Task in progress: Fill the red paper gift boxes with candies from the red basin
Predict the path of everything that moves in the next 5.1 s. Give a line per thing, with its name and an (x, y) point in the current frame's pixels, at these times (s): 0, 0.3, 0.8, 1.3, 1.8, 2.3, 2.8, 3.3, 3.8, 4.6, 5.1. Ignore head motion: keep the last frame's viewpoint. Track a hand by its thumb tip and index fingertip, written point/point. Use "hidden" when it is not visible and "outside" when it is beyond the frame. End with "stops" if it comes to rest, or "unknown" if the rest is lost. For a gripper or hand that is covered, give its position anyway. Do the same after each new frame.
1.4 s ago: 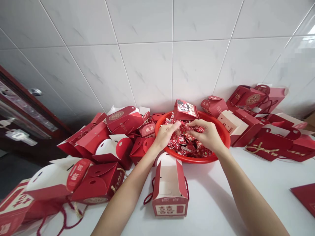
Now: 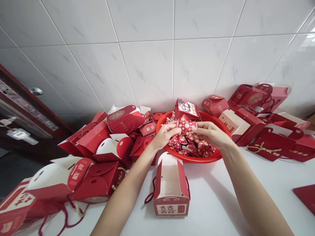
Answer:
left hand: (183, 128)/(177, 137) (185, 128)/(182, 136) (184, 129)/(178, 138) (187, 131)/(178, 132) (187, 133)/(182, 125) (186, 132)/(181, 124) (186, 132)/(180, 123) (185, 131)/(181, 124) (185, 132)/(180, 120) stops
right hand: (190, 129)/(194, 134) (186, 129)/(188, 135) (187, 133)/(192, 138) (187, 142)/(193, 145) (189, 137)/(192, 142) (201, 148)/(199, 151) (212, 132)/(204, 133) (200, 143)/(194, 143) (204, 142)/(198, 138) (200, 140)/(200, 135) (197, 127)/(196, 124)

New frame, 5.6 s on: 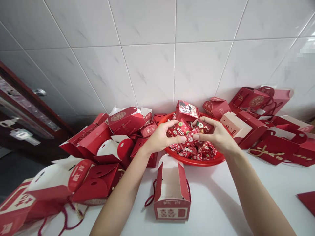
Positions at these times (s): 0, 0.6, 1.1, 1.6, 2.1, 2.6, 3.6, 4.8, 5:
open red gift box with cord handles: (172, 189) (172, 189) (174, 204) (179, 206) (180, 209) (178, 218) (171, 203) (177, 205) (176, 204)
bunch of red patterned candy packets: (179, 132) (171, 166) (178, 180) (179, 198) (179, 214) stops
bunch of dark red flowered candy packets: (200, 130) (199, 186) (211, 208) (212, 208) (212, 208) (210, 212) (205, 145) (207, 197) (207, 196)
red candy packet with white dots: hidden hidden hidden hidden hidden hidden (186, 156) (179, 203) (177, 193)
left hand: (189, 139)/(186, 124) (177, 173)/(164, 174) (177, 190)/(168, 188) (172, 207)/(178, 202) (173, 202)/(175, 203) (179, 233)/outside (190, 173)/(172, 170) (173, 199)/(171, 201) (171, 193)/(168, 195)
right hand: (192, 137)/(193, 126) (211, 212)/(199, 192) outside/(208, 221) (214, 229)/(216, 218) (219, 227)/(208, 219) (221, 230)/(214, 225) (191, 163)/(196, 150) (205, 206)/(199, 219) (206, 206)/(200, 218)

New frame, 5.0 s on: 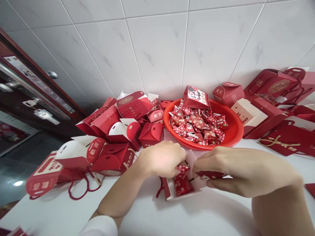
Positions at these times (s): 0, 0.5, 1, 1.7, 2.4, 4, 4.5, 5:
open red gift box with cord handles: (181, 179) (182, 176) (179, 173) (179, 173) (177, 173) (178, 176) (179, 175) (183, 168)
bunch of dark red flowered candy packets: (212, 174) (210, 169) (205, 146) (194, 134) (182, 158) (172, 170) stops
red candy packet with white dots: (182, 171) (179, 166) (182, 164) (186, 162) stops
left hand: (176, 170)/(173, 172) (173, 174)/(176, 169) (200, 171)/(188, 165) (193, 149)/(185, 148) (168, 159)/(168, 164) (167, 154)/(172, 159) (170, 157)/(174, 160) (172, 152)/(175, 153)
right hand: (209, 182)/(204, 191) (203, 178)/(199, 184) (193, 140)/(188, 144) (191, 132)/(193, 133) (186, 155)/(182, 158) unknown

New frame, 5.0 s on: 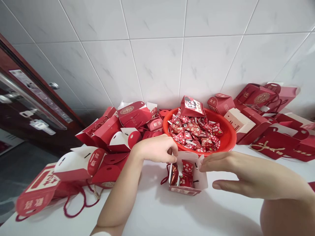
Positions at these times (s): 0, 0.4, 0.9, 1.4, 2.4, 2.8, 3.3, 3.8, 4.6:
left hand: (174, 160)/(176, 161) (172, 162)/(180, 161) (179, 159)/(184, 161) (180, 133)/(184, 136) (187, 152)/(189, 155) (185, 163)/(184, 166) unknown
right hand: (212, 184)/(202, 183) (213, 192)/(198, 183) (211, 133)/(206, 133) (209, 146)/(201, 133) (204, 144)/(199, 139) (203, 143)/(201, 140) (203, 140)/(202, 139) (202, 135)/(198, 137) (201, 127)/(196, 126)

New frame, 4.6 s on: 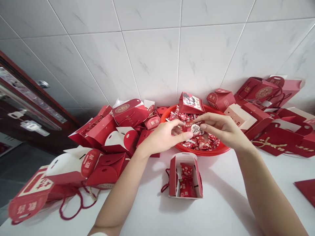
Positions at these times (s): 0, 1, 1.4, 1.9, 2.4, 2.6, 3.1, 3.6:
open red gift box with cord handles: (186, 177) (186, 177) (186, 177) (186, 177) (189, 188) stops
red candy packet with round white label: (195, 129) (193, 124) (195, 127) (196, 166) (192, 170) (191, 172) (189, 172) (189, 173)
left hand: (193, 136)/(187, 135) (195, 132)/(191, 135) (193, 140)/(195, 138) (182, 165)/(179, 157) (172, 168)/(181, 174) (173, 169)/(178, 173) (177, 172)/(176, 175) (174, 174)/(174, 176)
right hand: (199, 125)/(194, 124) (198, 124)/(199, 128) (199, 125)/(203, 130) (196, 156)/(200, 161) unknown

